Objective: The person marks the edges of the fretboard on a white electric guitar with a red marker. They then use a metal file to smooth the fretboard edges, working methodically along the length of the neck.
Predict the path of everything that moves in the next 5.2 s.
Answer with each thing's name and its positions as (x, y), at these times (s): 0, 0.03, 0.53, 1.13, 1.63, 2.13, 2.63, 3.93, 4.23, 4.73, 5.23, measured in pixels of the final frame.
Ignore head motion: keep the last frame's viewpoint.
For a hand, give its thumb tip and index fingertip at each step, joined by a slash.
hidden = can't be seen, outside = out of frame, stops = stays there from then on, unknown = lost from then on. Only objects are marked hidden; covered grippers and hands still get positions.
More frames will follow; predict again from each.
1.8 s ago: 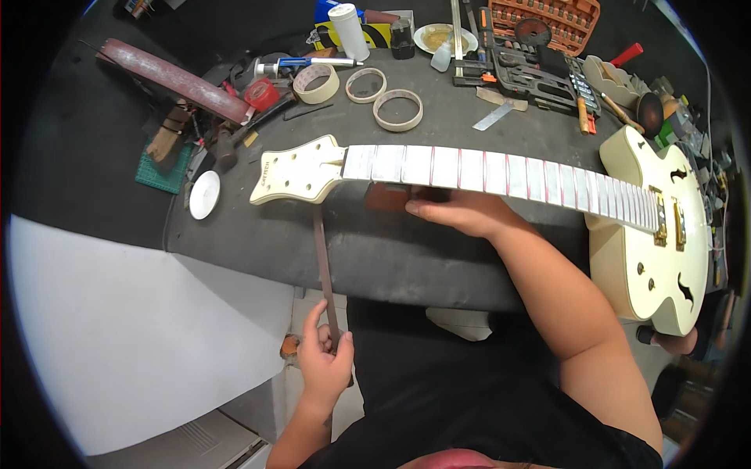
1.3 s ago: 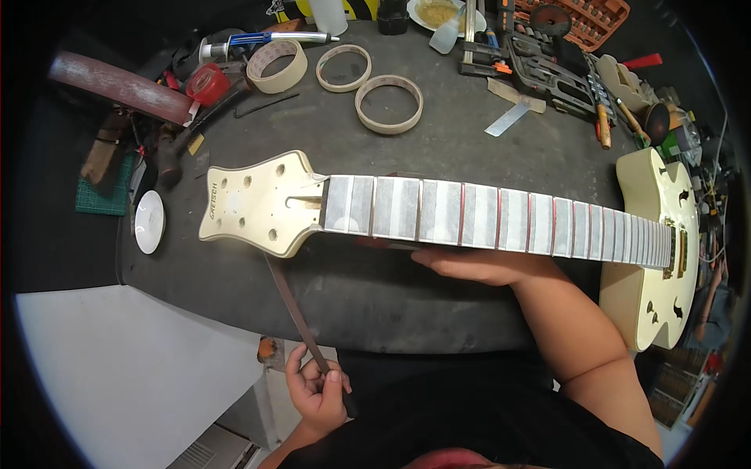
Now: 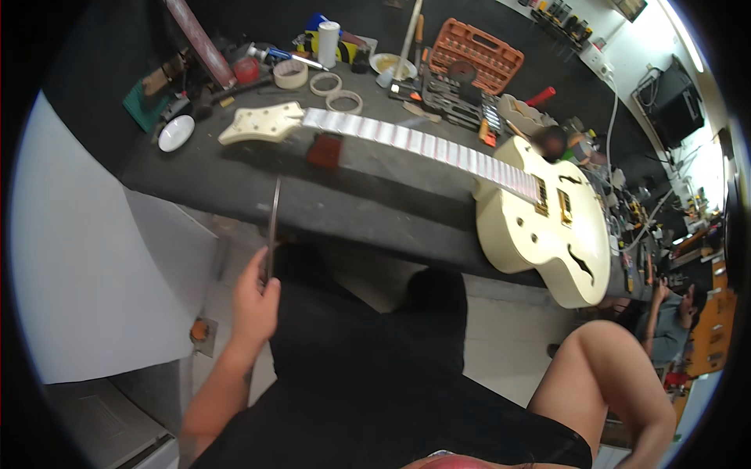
long metal file: (272, 229) (276, 228) (278, 241) (307, 202) (342, 189) (344, 176) (332, 182) (354, 125) (339, 147) (344, 137) (349, 133)
left hand: (275, 283)/(267, 252) (279, 280)/(271, 249) (279, 286)/(272, 255) (288, 268)/(286, 226) (324, 257)/(328, 218) (326, 227)/(333, 191) (318, 223)/(325, 187) (333, 166)/(335, 139) (324, 188)/(325, 158) (333, 171)/(327, 148) (337, 164)/(331, 144)
right hand: (596, 439)/(600, 422) (602, 445)/(610, 428) (642, 336)/(658, 293) (492, 81)/(495, 53) (394, 151)/(404, 141) (395, 157)/(399, 137) stops

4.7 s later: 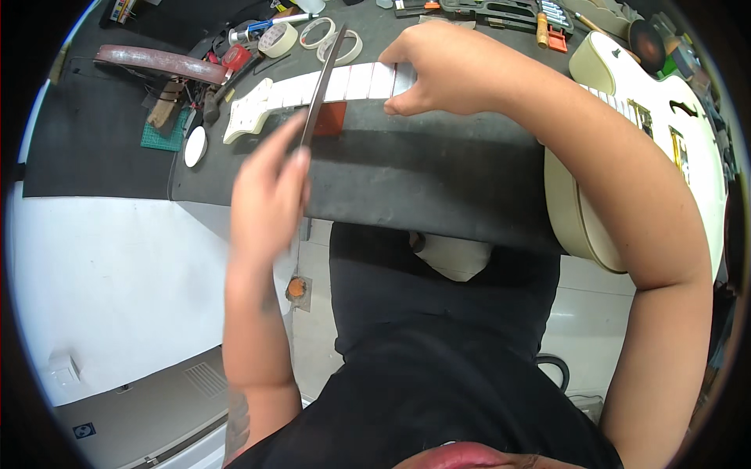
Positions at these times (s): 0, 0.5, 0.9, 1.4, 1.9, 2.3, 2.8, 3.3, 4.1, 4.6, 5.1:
long metal file: (316, 103) (320, 95) (315, 150) (313, 153) (314, 155) (313, 186) (314, 181) (315, 187) (326, 77) (286, 179) (322, 80)
left hand: (306, 155)/(305, 122) (308, 145)/(309, 114) (307, 210)/(302, 171) (306, 218)/(302, 181) (307, 216)/(303, 177) (307, 246)/(301, 207) (307, 238)/(302, 197) (308, 244)/(304, 205) (318, 125)/(320, 94) (283, 258)/(275, 217) (314, 129)/(318, 99)

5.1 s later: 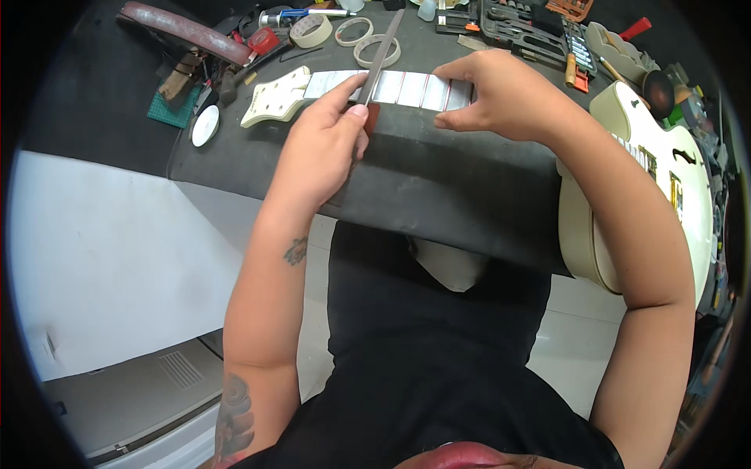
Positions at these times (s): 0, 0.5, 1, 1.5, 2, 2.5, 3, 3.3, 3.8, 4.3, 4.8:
long metal file: (371, 80) (375, 77) (377, 75) (375, 77) (376, 78) (375, 80) (374, 79) (342, 181) stops
left hand: (358, 127)/(360, 98) (363, 122)/(362, 85) (360, 128)/(361, 94) (362, 126)/(365, 86) (365, 124)/(366, 85) (359, 134)/(364, 89) (361, 132)/(363, 90) (326, 250)/(325, 198) (333, 244)/(333, 192) (329, 252)/(328, 197) (333, 243)/(333, 189)

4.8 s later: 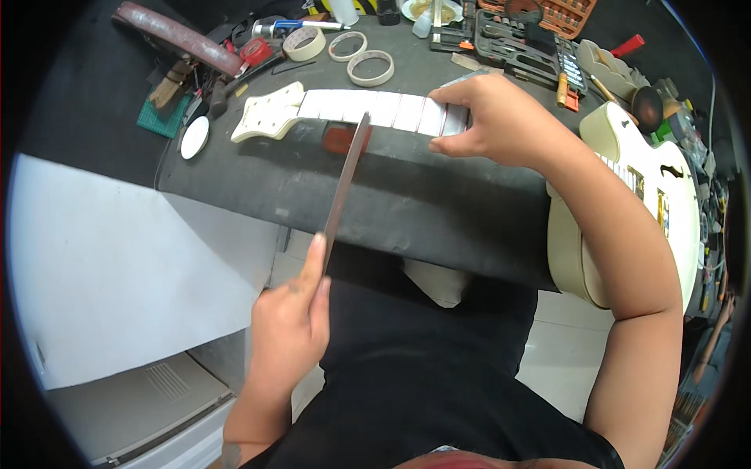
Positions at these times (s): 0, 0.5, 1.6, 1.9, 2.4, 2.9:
long metal file: (338, 202) (344, 201) (328, 221) (341, 198) (357, 166) (367, 126)
left hand: (326, 266)/(326, 212) (331, 262)/(331, 211) (317, 292)/(310, 250) (322, 278)/(321, 233) (349, 230)/(347, 179) (355, 179)/(357, 135)

